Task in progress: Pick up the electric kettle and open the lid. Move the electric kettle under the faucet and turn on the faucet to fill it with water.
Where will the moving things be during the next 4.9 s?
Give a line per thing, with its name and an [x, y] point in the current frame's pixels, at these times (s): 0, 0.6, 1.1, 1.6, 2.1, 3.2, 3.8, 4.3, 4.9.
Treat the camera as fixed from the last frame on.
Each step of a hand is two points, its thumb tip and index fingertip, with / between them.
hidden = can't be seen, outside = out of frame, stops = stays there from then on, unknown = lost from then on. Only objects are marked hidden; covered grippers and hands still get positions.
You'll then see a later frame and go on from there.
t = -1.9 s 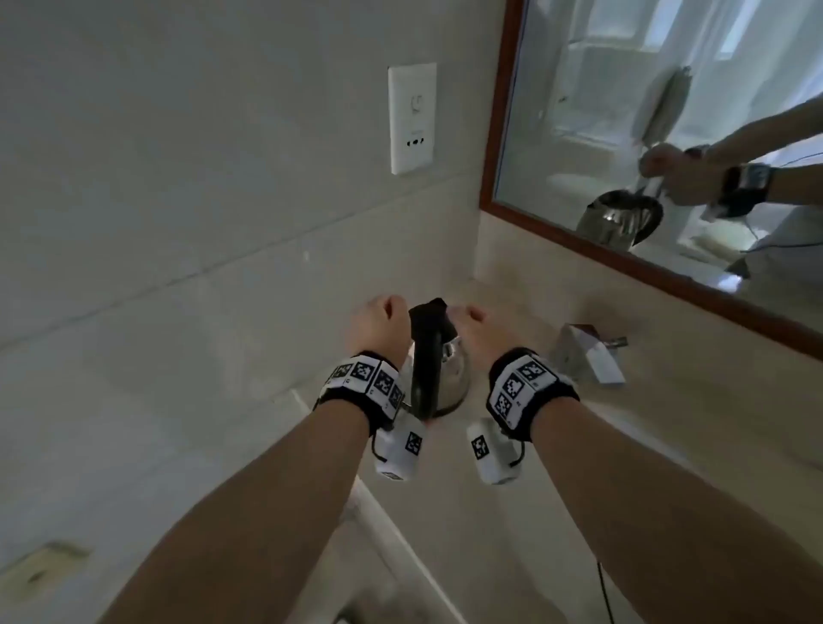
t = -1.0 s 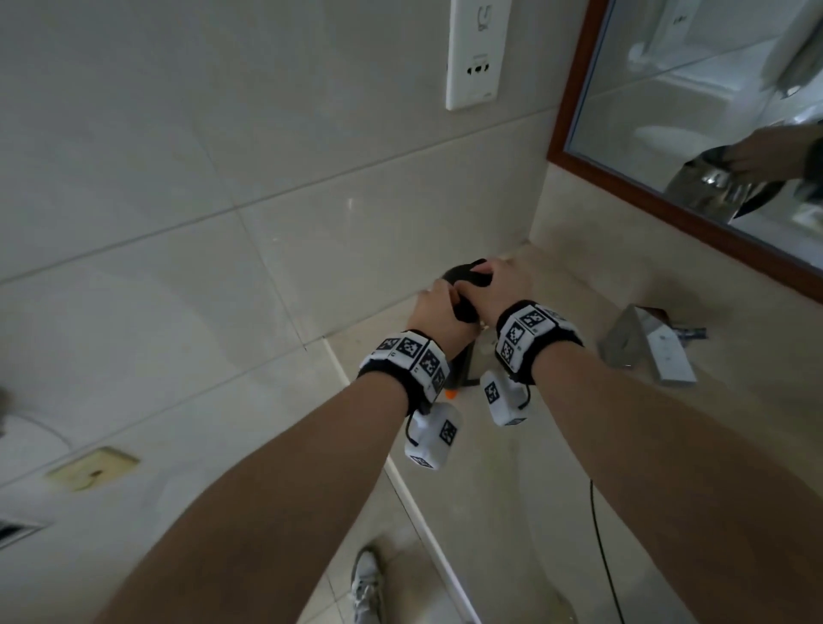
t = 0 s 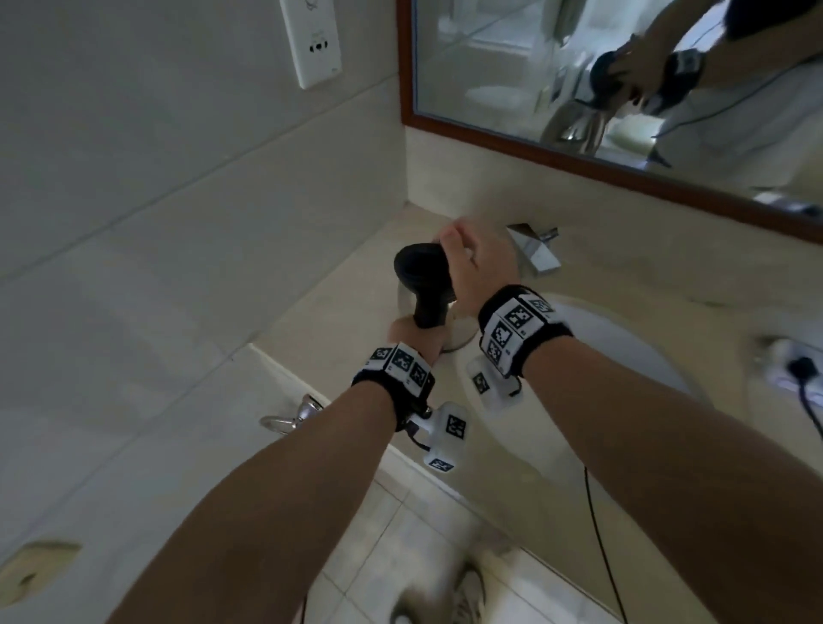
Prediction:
steel electric kettle with black lid and handle: [435, 299] [546, 331] [539, 332] [551, 334] [532, 331] [549, 327] stops
left hand: [442, 335]/[437, 346] [533, 376]/[531, 382] [537, 370]/[535, 374] [540, 376]/[537, 377] [518, 362]/[518, 366] [524, 356]/[523, 356] stops
right hand: [446, 227]/[442, 247] [554, 245]/[551, 289] [548, 241]/[552, 233] [553, 242]/[551, 228] [555, 231]/[544, 231] [559, 227]/[550, 230] [565, 228]/[570, 227] [562, 229]/[569, 223] [569, 231]/[571, 228]

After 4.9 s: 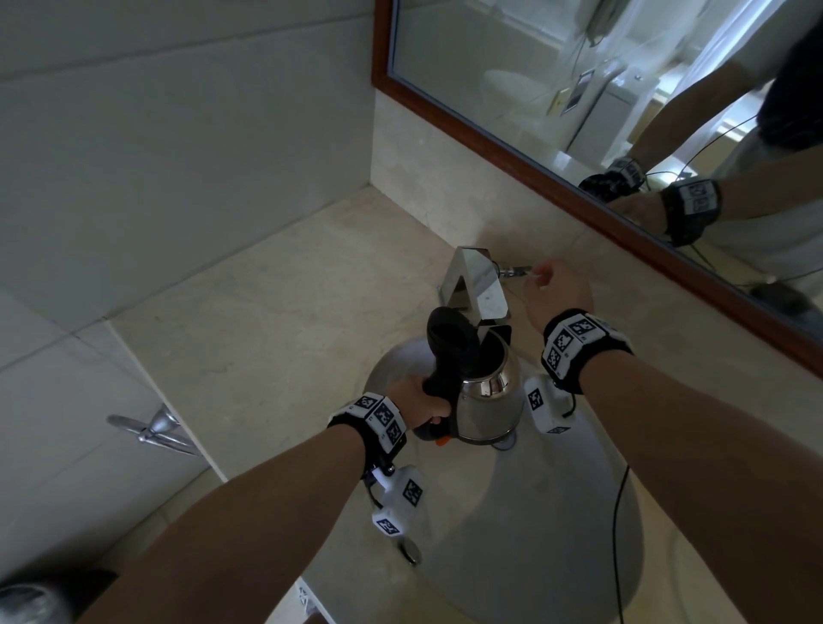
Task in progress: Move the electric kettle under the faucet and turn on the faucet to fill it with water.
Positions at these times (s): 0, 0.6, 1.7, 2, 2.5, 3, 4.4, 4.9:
right hand: [533, 276]/[537, 272] [529, 277]/[530, 272] [525, 282]/[532, 277] [524, 281]/[529, 276] [522, 282]/[532, 271] stops

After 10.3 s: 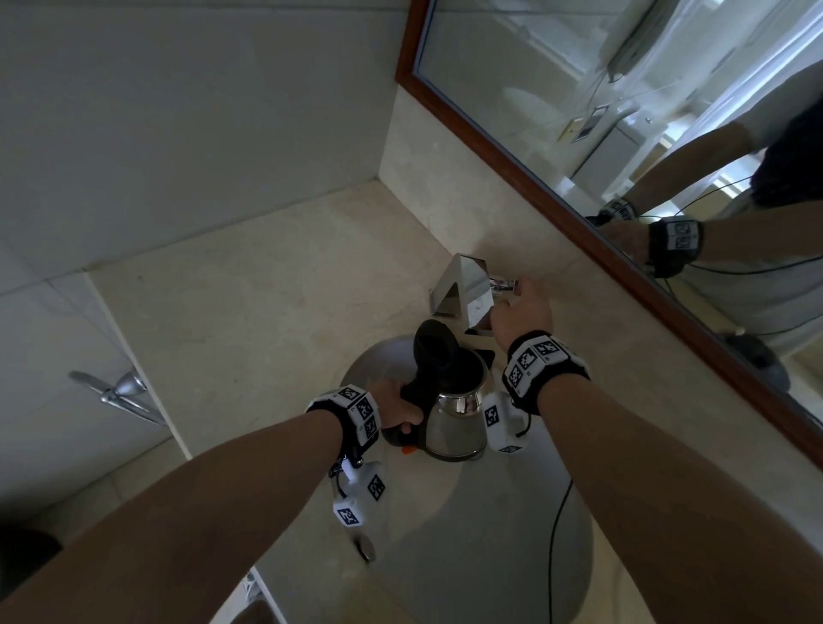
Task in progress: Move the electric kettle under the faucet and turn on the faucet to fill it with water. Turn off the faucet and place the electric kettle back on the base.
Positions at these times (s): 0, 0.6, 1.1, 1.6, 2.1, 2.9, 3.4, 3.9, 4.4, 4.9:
steel electric kettle with black lid and handle: [453, 404] [453, 409] [481, 456] [527, 574] [475, 521] outside outside outside outside outside
left hand: [415, 421]/[413, 424] [422, 430]/[418, 435] [435, 472]/[433, 477] [459, 546]/[451, 557] [425, 520]/[420, 527] outside outside outside outside outside
right hand: [505, 302]/[515, 285] [469, 318]/[515, 305] [489, 367]/[497, 359] [572, 461]/[578, 465] [536, 432]/[559, 433] outside outside outside outside outside

